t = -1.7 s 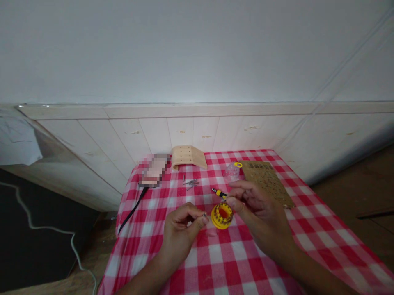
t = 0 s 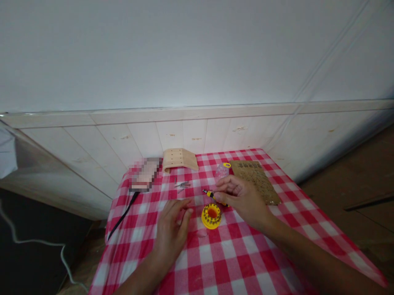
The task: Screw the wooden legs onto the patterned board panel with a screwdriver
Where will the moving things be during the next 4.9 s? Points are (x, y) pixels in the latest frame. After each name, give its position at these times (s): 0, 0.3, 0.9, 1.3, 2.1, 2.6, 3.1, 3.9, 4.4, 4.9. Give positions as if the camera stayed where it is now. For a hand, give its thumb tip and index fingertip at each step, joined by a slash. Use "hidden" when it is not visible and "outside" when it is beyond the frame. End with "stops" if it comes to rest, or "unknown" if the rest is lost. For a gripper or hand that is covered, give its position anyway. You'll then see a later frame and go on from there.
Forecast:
yellow and black screwdriver handle: (213, 196) (213, 196) (213, 196) (216, 194) (204, 192) (205, 192) (204, 193) (204, 193) (205, 192) (209, 186)
metal screwdriver bit: (211, 195) (197, 205) (188, 205) (189, 204) (189, 199) (188, 200) (189, 200) (188, 200) (189, 200) (194, 185)
left hand: (189, 208)/(192, 202) (190, 212)/(193, 201) (186, 205)/(188, 207) (186, 204)/(188, 207) (185, 200)/(187, 205) (186, 201)/(187, 204) (187, 201)/(188, 205) (185, 201)/(186, 201) (184, 200)/(185, 203) (182, 199)/(180, 195)
right hand: (213, 194)/(216, 188) (202, 203)/(195, 194) (213, 186)/(210, 185) (217, 197)/(215, 196) (208, 194)/(200, 189) (209, 194)/(201, 189) (210, 195)/(201, 189) (210, 195)/(201, 189) (209, 195)/(201, 189) (211, 188)/(204, 183)

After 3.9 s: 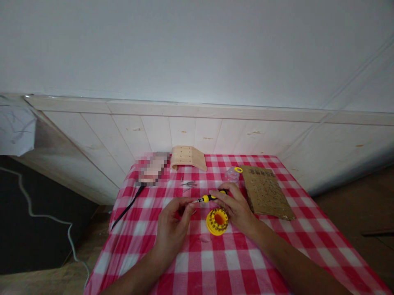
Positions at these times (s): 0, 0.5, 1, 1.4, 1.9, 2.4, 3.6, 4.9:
yellow and black screwdriver handle: (212, 197) (213, 195) (219, 190) (222, 189) (224, 187) (225, 186) (221, 190) (222, 192)
metal screwdriver bit: (195, 202) (196, 201) (201, 186) (202, 183) (204, 182) (205, 183) (199, 189) (202, 190)
small metal screw: hidden hidden hidden hidden hidden (198, 183) (193, 190) (189, 191)
left hand: (192, 202)/(193, 202) (191, 201)/(191, 204) (189, 199)/(186, 194) (188, 193)/(189, 195) (193, 183)/(196, 184) (197, 182)/(196, 186) (194, 190)/(196, 189) (189, 191)/(191, 190)
right hand: (217, 199)/(209, 191) (217, 199)/(209, 191) (219, 192)/(213, 186) (222, 191)/(215, 186) (223, 190)/(217, 185) (226, 190)/(220, 182) (224, 194)/(214, 189) (222, 195)/(215, 191)

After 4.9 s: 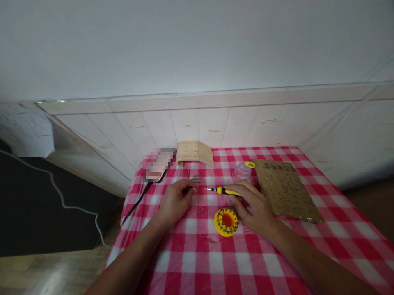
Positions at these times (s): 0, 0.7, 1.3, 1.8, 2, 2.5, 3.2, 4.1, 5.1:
round yellow bit holder: (226, 221) (226, 221) (226, 221) (226, 221) (226, 221) (226, 221) (226, 221) (226, 221) (216, 205)
clear plastic cover with yellow ring: (244, 170) (244, 170) (244, 170) (244, 170) (244, 170) (244, 170) (244, 170) (244, 170) (241, 180)
small metal screw: (196, 188) (197, 186) (198, 184) (198, 184) (198, 185) (198, 185) (189, 196) stops
left hand: (195, 188)/(198, 187) (192, 185)/(194, 187) (199, 179)/(195, 183) (198, 180)/(195, 181) (199, 180)/(195, 181) (200, 181)/(197, 184) (193, 182)/(193, 184) (219, 238)/(217, 198) (222, 213)/(219, 196)
right hand: (231, 194)/(223, 190) (231, 192)/(224, 188) (229, 193)/(222, 188) (228, 194)/(221, 188) (228, 194)/(221, 188) (228, 194)/(220, 189) (228, 194)/(221, 189) (247, 177)/(237, 173) (249, 171)/(246, 158)

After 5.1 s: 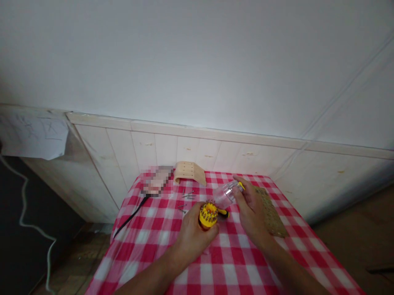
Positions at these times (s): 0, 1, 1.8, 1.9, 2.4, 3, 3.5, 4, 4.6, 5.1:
round yellow bit holder: (208, 216) (211, 220) (210, 221) (212, 224) (214, 229) (213, 231) (213, 230) (216, 227) (218, 235) (219, 233)
clear plastic cover with yellow ring: (228, 194) (224, 208) (225, 213) (227, 215) (228, 220) (226, 222) (226, 221) stops
left hand: (213, 223)/(211, 208) (214, 228)/(214, 213) (220, 232)/(212, 209) (223, 237)/(213, 212) (223, 244)/(220, 221) (222, 246)/(220, 220) (222, 243)/(217, 212) (227, 246)/(222, 227) (229, 255)/(227, 237) (235, 251)/(227, 232)
right hand: (234, 185)/(232, 177) (229, 208)/(228, 194) (232, 202)/(230, 202) (230, 202)/(229, 204) (226, 199)/(230, 213) (222, 201)/(228, 216) (225, 201)/(229, 215) (223, 197)/(232, 207) (223, 198)/(231, 209) (225, 198)/(235, 205)

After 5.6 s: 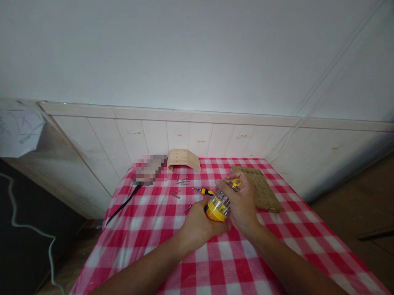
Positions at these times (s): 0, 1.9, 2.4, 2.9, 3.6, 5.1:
round yellow bit holder: (216, 211) (213, 208) hidden hidden (217, 215) (215, 201)

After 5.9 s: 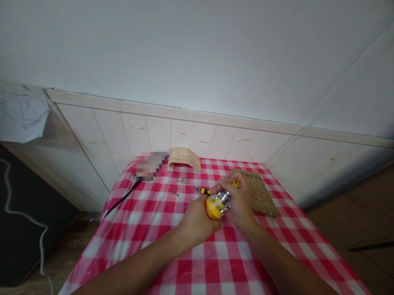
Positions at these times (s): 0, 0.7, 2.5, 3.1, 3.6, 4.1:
round yellow bit holder: (214, 207) (212, 207) (215, 206) (228, 190) (237, 165) (212, 158)
clear plastic cover with yellow ring: (225, 198) (225, 197) (228, 196) (241, 182) (252, 163) (217, 147)
left hand: (217, 221)/(217, 205) (221, 226)/(219, 213) (226, 220)/(219, 207) (225, 227)/(220, 201) (226, 245)/(230, 240) (222, 243)/(226, 244)
right hand: (220, 178)/(230, 184) (221, 178)/(231, 184) (225, 178)/(234, 182) (241, 165)/(248, 170) (252, 154)/(256, 155) (211, 149)/(219, 142)

